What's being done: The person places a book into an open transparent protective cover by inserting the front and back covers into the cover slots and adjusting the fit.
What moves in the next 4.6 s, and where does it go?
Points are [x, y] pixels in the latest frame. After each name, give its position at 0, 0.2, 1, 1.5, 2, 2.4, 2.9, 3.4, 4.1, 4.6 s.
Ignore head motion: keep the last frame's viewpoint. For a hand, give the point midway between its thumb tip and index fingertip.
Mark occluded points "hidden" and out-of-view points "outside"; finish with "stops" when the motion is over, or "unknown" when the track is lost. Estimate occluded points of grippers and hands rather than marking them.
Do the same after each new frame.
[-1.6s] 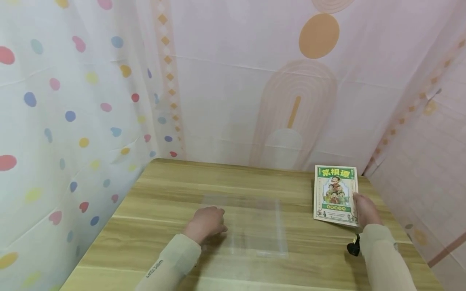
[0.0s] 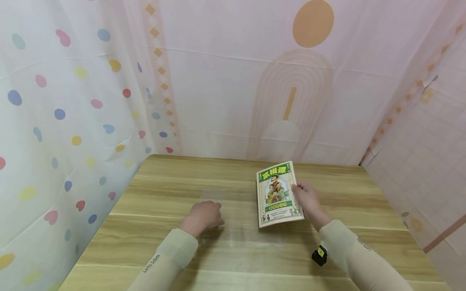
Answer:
green and cream illustrated paperback book: [278, 193] [272, 199] [260, 210] [261, 211] [266, 212] stops
left hand: [211, 216] [210, 217] [219, 218] [232, 232] [237, 230] stops
right hand: [281, 184] [274, 189] [262, 199] [263, 202] [270, 204] [271, 207] [270, 207] [270, 209] [273, 206] [270, 204]

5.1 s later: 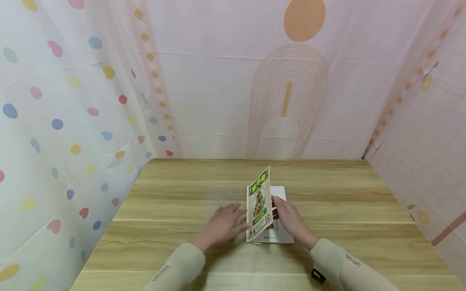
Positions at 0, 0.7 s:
green and cream illustrated paperback book: [265, 212] [254, 210]
left hand: [238, 216] [221, 189]
right hand: [259, 196] [234, 221]

